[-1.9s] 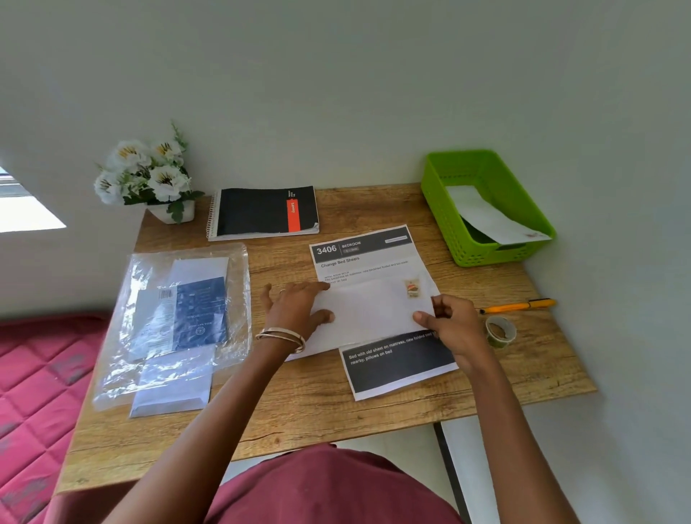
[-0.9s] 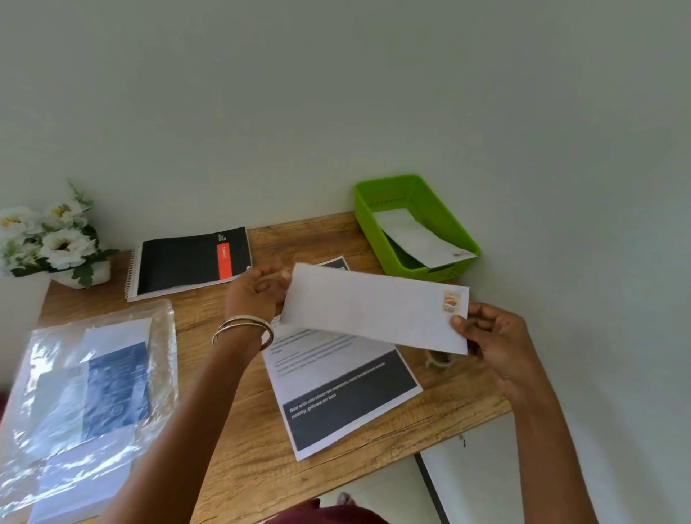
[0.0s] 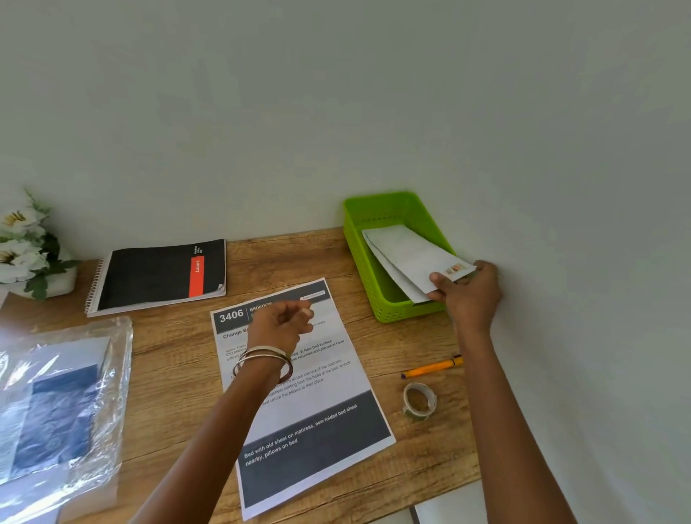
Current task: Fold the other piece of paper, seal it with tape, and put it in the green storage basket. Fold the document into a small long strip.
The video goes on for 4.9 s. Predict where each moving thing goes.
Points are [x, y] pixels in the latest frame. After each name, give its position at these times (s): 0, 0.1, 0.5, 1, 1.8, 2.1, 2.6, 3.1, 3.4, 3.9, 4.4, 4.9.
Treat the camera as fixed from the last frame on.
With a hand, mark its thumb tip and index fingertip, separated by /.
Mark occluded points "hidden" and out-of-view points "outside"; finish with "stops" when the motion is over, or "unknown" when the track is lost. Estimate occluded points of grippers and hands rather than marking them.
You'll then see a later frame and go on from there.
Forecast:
printed paper document: [299, 387] [299, 387] [300, 385] [280, 383] [275, 386] [276, 403] [275, 408] [280, 394] [274, 393] [277, 386] [268, 367] [273, 365]
left hand: [305, 308]/[309, 303] [304, 310]/[307, 305] [267, 351]/[263, 332] [225, 387]/[219, 353] [216, 394]/[187, 343] [218, 398]/[166, 338] [213, 392]/[217, 358] [206, 400]/[215, 362] [207, 398]/[214, 359] [207, 394]/[213, 357] [177, 375]/[207, 354] [223, 419]/[209, 355]
right hand: [433, 278]/[465, 263] [430, 276]/[473, 257] [367, 310]/[378, 300] [262, 394]/[283, 368] [304, 327]/[303, 312] [332, 359]/[303, 357] [239, 374]/[237, 346] [285, 361]/[304, 325] [256, 413]/[264, 371] [262, 474]/[254, 449] [256, 407]/[270, 362] [285, 412]/[316, 361]

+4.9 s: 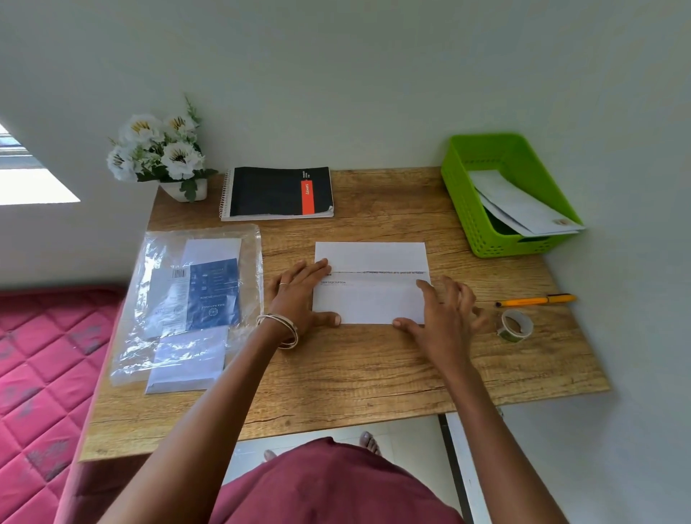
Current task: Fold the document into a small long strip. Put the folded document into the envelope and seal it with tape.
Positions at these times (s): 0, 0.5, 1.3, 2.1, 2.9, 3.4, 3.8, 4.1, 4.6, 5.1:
printed paper document: [373, 283] [372, 283] [369, 268] [367, 267] [369, 275] [377, 283] [375, 290] [378, 288] [374, 289] [365, 300]
left hand: [341, 315]/[328, 263] [339, 316]/[328, 262] [324, 287]/[324, 277] [324, 282]/[341, 255] [343, 303]/[343, 270] [334, 281]/[316, 259] [342, 299]/[340, 272] [342, 298]/[349, 279] [299, 328]/[308, 314] [166, 380]/[173, 369]
right hand: [394, 317]/[422, 279] [397, 334]/[378, 310] [401, 280]/[400, 261] [389, 286]/[370, 253] [412, 289]/[412, 283] [428, 271]/[443, 255] [415, 282]/[420, 263] [391, 296]/[389, 274] [388, 297]/[386, 289] [222, 380]/[221, 365]

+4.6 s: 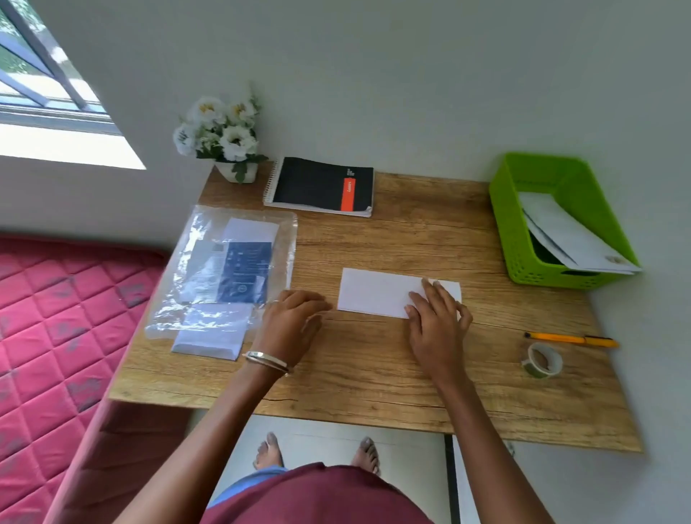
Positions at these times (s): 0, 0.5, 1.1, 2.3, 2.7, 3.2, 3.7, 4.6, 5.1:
white envelope with yellow flap strip: [228, 287] [228, 287] [209, 297] [281, 337] [345, 281] [356, 302] [351, 303] [340, 303] [337, 309]
left hand: [318, 319]/[328, 307] [190, 343]/[198, 334] [178, 358]/[172, 292] [310, 273]/[318, 287] [250, 258]/[296, 269] [277, 291]/[280, 283] [276, 288]/[277, 284] [371, 345]/[382, 257] [374, 341]/[373, 270]
right hand: [410, 305]/[409, 298] [238, 353]/[240, 339] [193, 345]/[201, 347] [326, 265]/[332, 247] [424, 268]/[428, 268] [442, 301]/[436, 295] [437, 310]/[432, 297] [411, 301]/[409, 288] [403, 300]/[397, 294]

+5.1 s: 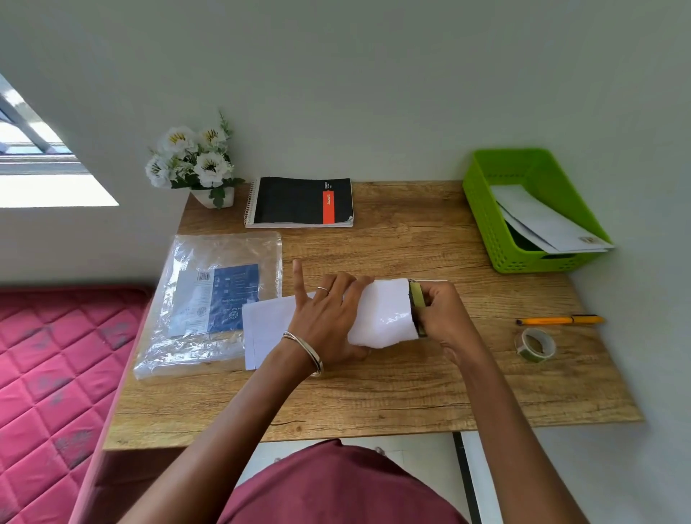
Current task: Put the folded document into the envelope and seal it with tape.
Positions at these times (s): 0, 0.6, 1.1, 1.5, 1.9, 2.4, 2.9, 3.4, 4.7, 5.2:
printed paper document: [432, 282] [405, 300] [446, 284] [446, 284] [446, 284] [446, 284] [446, 284] [446, 284] [408, 298] [432, 285]
white envelope with yellow flap strip: [333, 322] [313, 318] [313, 317] [314, 319] [318, 321] [329, 329] [322, 326] [323, 327] [309, 313] [295, 311]
left hand: [374, 349]/[363, 278] [360, 332]/[339, 268] [356, 343]/[341, 263] [360, 348]/[345, 264] [362, 352]/[348, 264] [390, 372]/[367, 271] [382, 349]/[363, 281] [381, 362]/[373, 276] [350, 338]/[336, 267] [340, 333]/[323, 263]
right hand: [397, 304]/[390, 299] [428, 291]/[456, 291] [382, 297]/[380, 275] [391, 300]/[384, 274] [388, 301]/[382, 277] [381, 296]/[372, 289] [387, 298]/[386, 289] [386, 327]/[376, 289] [437, 294]/[447, 297] [478, 292]/[488, 278]

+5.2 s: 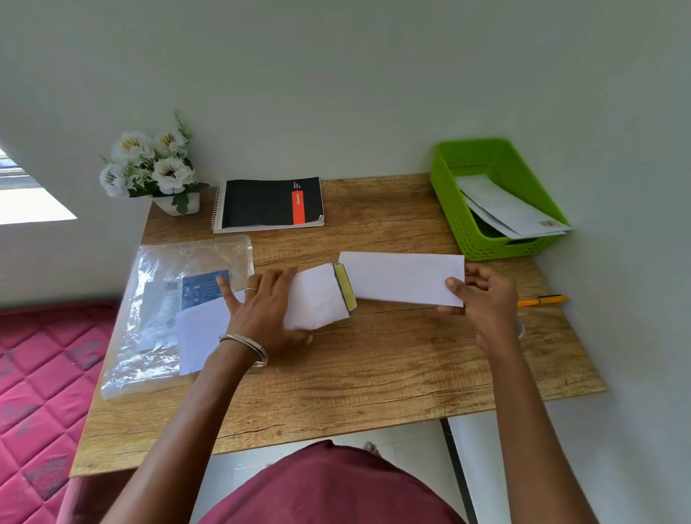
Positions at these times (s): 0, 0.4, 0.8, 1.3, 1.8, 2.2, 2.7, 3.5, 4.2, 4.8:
printed paper document: [402, 278] [400, 278] [403, 280] [409, 285] [409, 294] [397, 299] hidden hidden hidden hidden
white envelope with yellow flap strip: [268, 314] [257, 320] [257, 328] [260, 329] [268, 324] [302, 330] [313, 333] [332, 355] [343, 332] [352, 282]
left hand: [315, 333]/[294, 263] [307, 331]/[282, 264] [308, 333]/[281, 270] [310, 336]/[285, 272] [318, 341]/[299, 269] [352, 350]/[333, 272] [362, 352]/[343, 272] [355, 292]/[355, 290] [341, 235]/[344, 239] [281, 250]/[295, 262]
right hand: [447, 281]/[456, 267] [454, 293]/[462, 277] [457, 295]/[466, 281] [462, 299]/[470, 283] [462, 290]/[465, 273] [408, 292]/[416, 285] [371, 299]/[360, 300] [394, 300]/[395, 287] [397, 277]/[409, 252] [409, 292]/[403, 280]

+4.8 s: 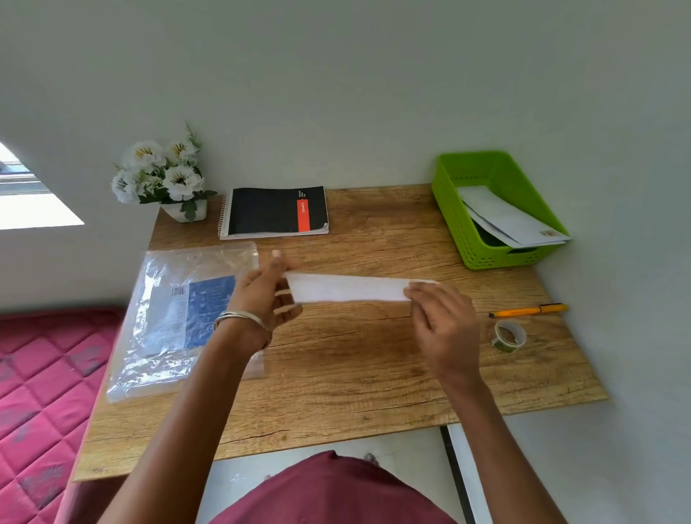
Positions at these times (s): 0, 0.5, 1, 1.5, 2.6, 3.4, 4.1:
white envelope with yellow flap strip: [360, 287] [363, 315] stops
small tape roll: [509, 336] [509, 336] [509, 336] [509, 336] [462, 334] [500, 339] [512, 341]
small green piece of tape: hidden hidden hidden hidden [457, 335] [438, 328] [426, 311]
left hand: [290, 256]/[303, 268] [304, 311]/[292, 282] [329, 326]/[347, 303] [367, 332]/[381, 314] [451, 331]/[449, 326] [429, 326]/[428, 324] [425, 315]/[421, 314]
right hand: [415, 298]/[408, 287] [376, 339]/[379, 325] [383, 328]/[392, 306] [451, 322]/[452, 313] [454, 354]/[461, 328] [494, 343]/[498, 335] [431, 312]/[433, 307]

